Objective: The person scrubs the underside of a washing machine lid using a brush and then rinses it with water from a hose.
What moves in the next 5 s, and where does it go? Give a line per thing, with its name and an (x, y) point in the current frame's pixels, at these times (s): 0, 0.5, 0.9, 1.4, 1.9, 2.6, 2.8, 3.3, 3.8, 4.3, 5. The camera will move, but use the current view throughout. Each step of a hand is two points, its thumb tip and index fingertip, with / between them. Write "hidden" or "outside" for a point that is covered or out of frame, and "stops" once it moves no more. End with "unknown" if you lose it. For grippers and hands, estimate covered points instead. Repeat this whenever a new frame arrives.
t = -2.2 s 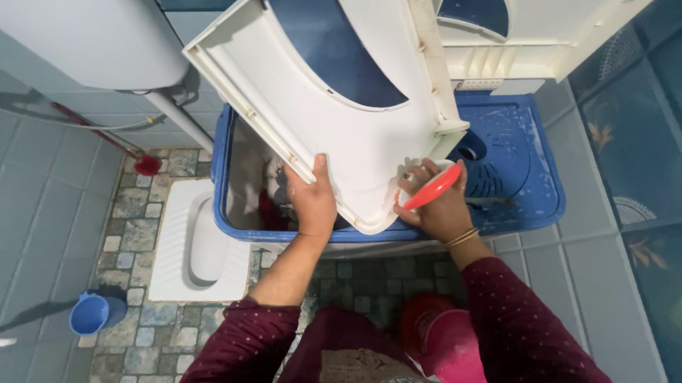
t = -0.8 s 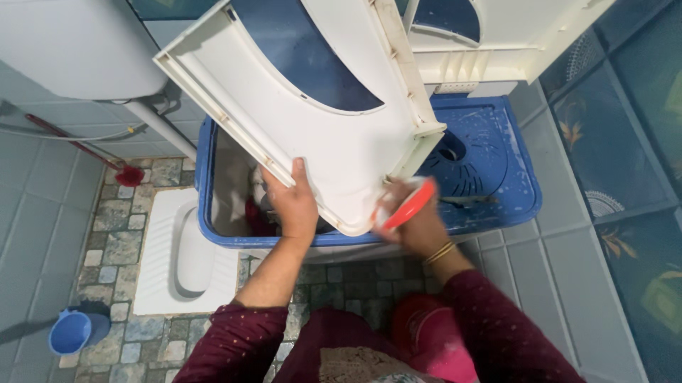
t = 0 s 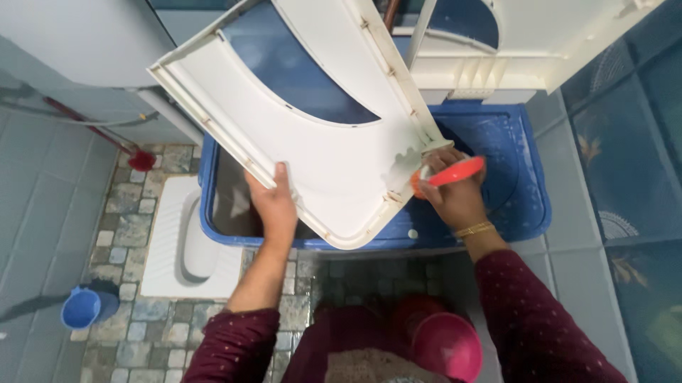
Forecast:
scrub brush with red handle: (448, 173) (450, 161) (429, 175) (451, 141) (427, 167) (428, 173) (450, 139) (428, 168) (451, 139) (438, 142) (418, 157)
left hand: (282, 169)/(252, 157) (278, 168)/(249, 157) (281, 160)/(250, 149) (285, 162)/(249, 152) (284, 159)/(249, 150) (287, 163)/(255, 155) (286, 162)/(256, 155) (290, 160)/(258, 152) (292, 163)/(262, 156) (294, 166)/(267, 159) (294, 164)/(272, 161)
right hand: (421, 187)/(427, 166) (416, 183)/(422, 160) (406, 189)/(405, 164) (418, 164)/(423, 144) (403, 185)/(404, 161) (404, 190)/(406, 166) (417, 161)/(425, 138) (400, 185)/(402, 161) (421, 159)/(425, 143) (406, 157)/(408, 147) (403, 168)/(398, 153)

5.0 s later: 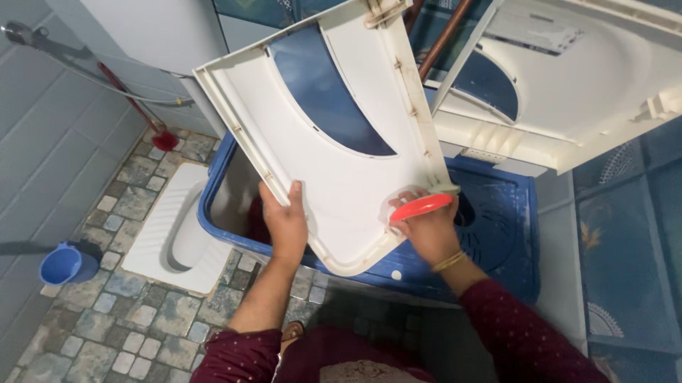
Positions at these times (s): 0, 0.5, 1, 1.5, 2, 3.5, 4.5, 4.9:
scrub brush with red handle: (421, 206) (422, 203) (434, 198) (434, 200) (414, 212) (407, 219) (421, 204) (414, 212)
left hand: (300, 184)/(280, 175) (297, 184)/(278, 176) (295, 183)/(279, 177) (293, 182)/(276, 176) (292, 182)/(275, 178) (288, 173)/(275, 167) stops
right hand: (404, 213)/(403, 198) (394, 216)/(399, 198) (407, 214)/(410, 197) (405, 217)/(408, 196) (387, 231)/(389, 209) (389, 244)/(379, 223) (400, 227)/(393, 209) (385, 232)/(384, 211)

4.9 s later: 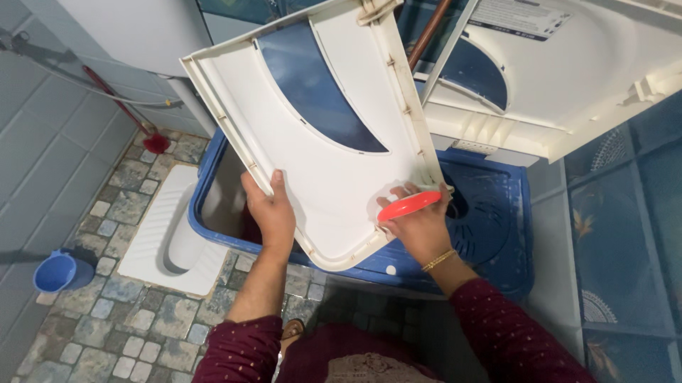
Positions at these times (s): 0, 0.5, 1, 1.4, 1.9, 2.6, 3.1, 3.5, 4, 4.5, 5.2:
white washing machine lid with blue window: (315, 123) (330, 132) (331, 129) (327, 129) (323, 132) (320, 128) (316, 126) (317, 122) (315, 126) (315, 125) (319, 132)
scrub brush with red handle: (409, 205) (402, 218) (403, 218) (404, 215) (421, 208) (394, 225) (399, 217) (377, 237) (398, 217) (375, 244) (380, 260)
right hand: (381, 227)/(380, 206) (385, 244)/(376, 224) (387, 245)/(378, 228) (385, 242)/(380, 224) (394, 229)/(393, 207) (365, 240)/(366, 213) (371, 233)/(370, 208) (360, 249)/(356, 221) (370, 240)/(366, 214) (352, 271)/(344, 239) (363, 291)/(354, 263)

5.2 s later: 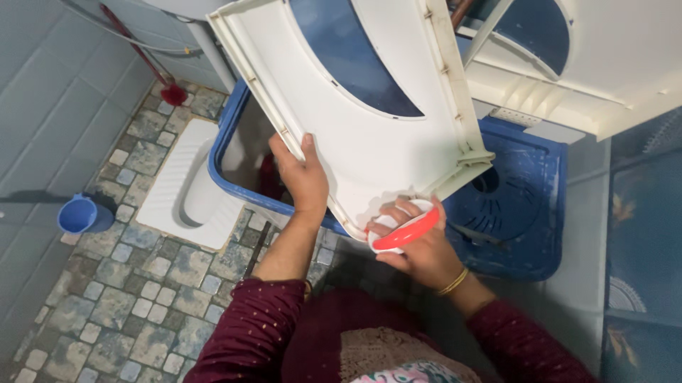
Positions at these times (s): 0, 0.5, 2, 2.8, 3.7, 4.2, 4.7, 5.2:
scrub brush with red handle: (404, 227) (418, 220) (378, 222) (389, 228) (414, 230) (404, 236) (431, 229) (424, 227)
right hand: (383, 256)/(377, 227) (386, 247)/(378, 216) (348, 246)/(346, 216) (363, 248)/(361, 219) (374, 236)/(385, 212) (368, 247)/(373, 218) (394, 234)/(407, 211) (389, 236)/(397, 208)

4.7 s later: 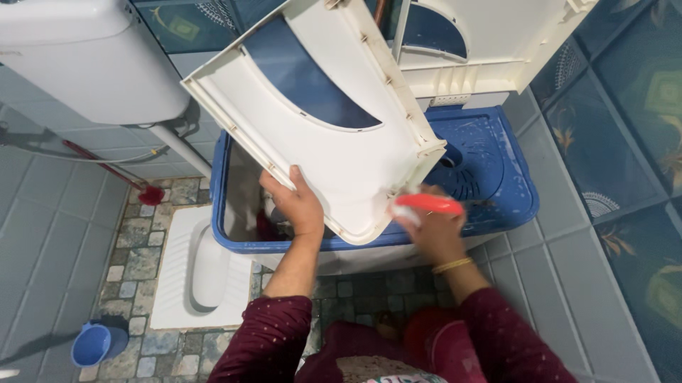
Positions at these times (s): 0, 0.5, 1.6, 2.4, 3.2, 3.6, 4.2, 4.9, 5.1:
white washing machine lid with blue window: (315, 110) (314, 112) (306, 115) (381, 110) (419, 138) (409, 137) (436, 139) (426, 123) (425, 121)
scrub brush with red handle: (426, 205) (419, 205) (412, 204) (491, 199) (465, 194) (461, 195) (470, 201) (427, 199) (458, 187)
left hand: (295, 169)/(272, 165) (292, 168)/(267, 164) (270, 162)/(247, 148) (301, 96)/(291, 53) (418, 67)/(413, 55) (319, 166)/(287, 149) (339, 177)/(331, 168) (339, 172)/(330, 164) (338, 169)/(330, 162)
right hand: (397, 222)/(400, 198) (393, 225)/(390, 199) (387, 225)/(392, 203) (449, 204)/(485, 171) (429, 208)/(441, 183) (428, 204)/(438, 185) (422, 197)/(437, 182) (398, 208)/(405, 189) (422, 192)/(429, 176)

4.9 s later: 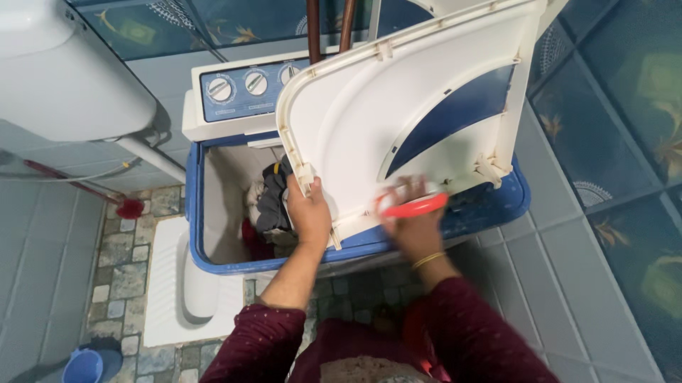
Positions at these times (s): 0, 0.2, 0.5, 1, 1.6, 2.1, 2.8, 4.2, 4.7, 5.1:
scrub brush with red handle: (412, 204) (443, 190) (454, 184) (425, 191) (413, 198) (429, 187) (434, 183) (438, 183) (465, 175) (446, 178)
right hand: (383, 216)/(389, 195) (406, 198)/(413, 180) (417, 194)/(425, 176) (396, 190)/(404, 178) (379, 210)/(389, 182) (403, 206)/(407, 176) (405, 194)/(409, 171) (406, 191)/(410, 169) (429, 178)/(437, 161) (416, 183)/(418, 163)

